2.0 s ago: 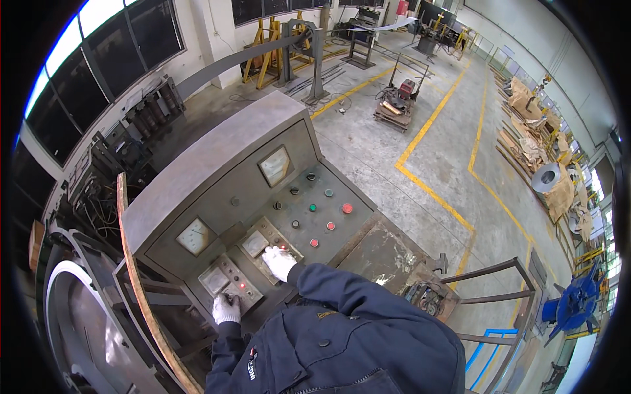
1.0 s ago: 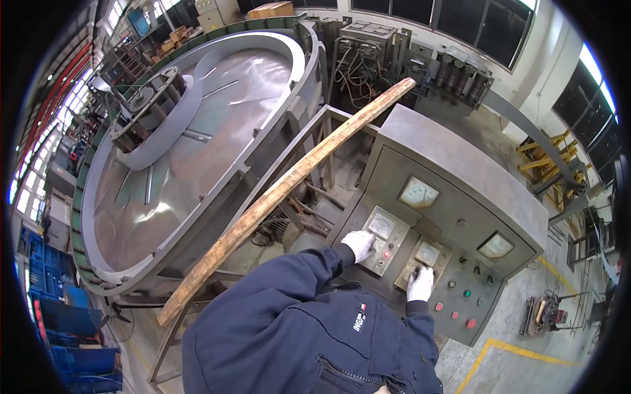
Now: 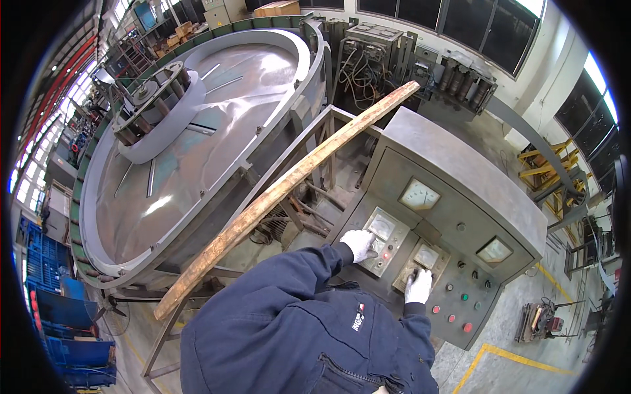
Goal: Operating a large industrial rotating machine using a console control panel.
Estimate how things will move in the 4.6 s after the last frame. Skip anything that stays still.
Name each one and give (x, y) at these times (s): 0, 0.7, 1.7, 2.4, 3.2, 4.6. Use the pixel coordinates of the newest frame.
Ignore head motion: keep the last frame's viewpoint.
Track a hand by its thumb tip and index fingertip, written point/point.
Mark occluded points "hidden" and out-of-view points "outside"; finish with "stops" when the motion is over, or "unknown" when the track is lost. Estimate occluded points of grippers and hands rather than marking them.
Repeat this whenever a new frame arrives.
left hand: (375, 254)/(369, 244) (369, 251)/(369, 246) (369, 252)/(369, 246) (369, 252)/(368, 247) (364, 247)/(365, 239) (363, 245)/(365, 237)

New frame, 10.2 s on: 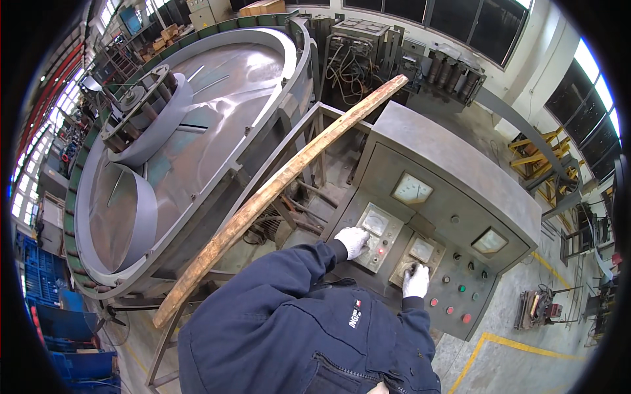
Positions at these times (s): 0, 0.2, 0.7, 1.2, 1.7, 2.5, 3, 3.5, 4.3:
black rotary control knob: (365, 244) (362, 244) (351, 239) (354, 237) (362, 244) (365, 243) (358, 243) (355, 239) (364, 244)

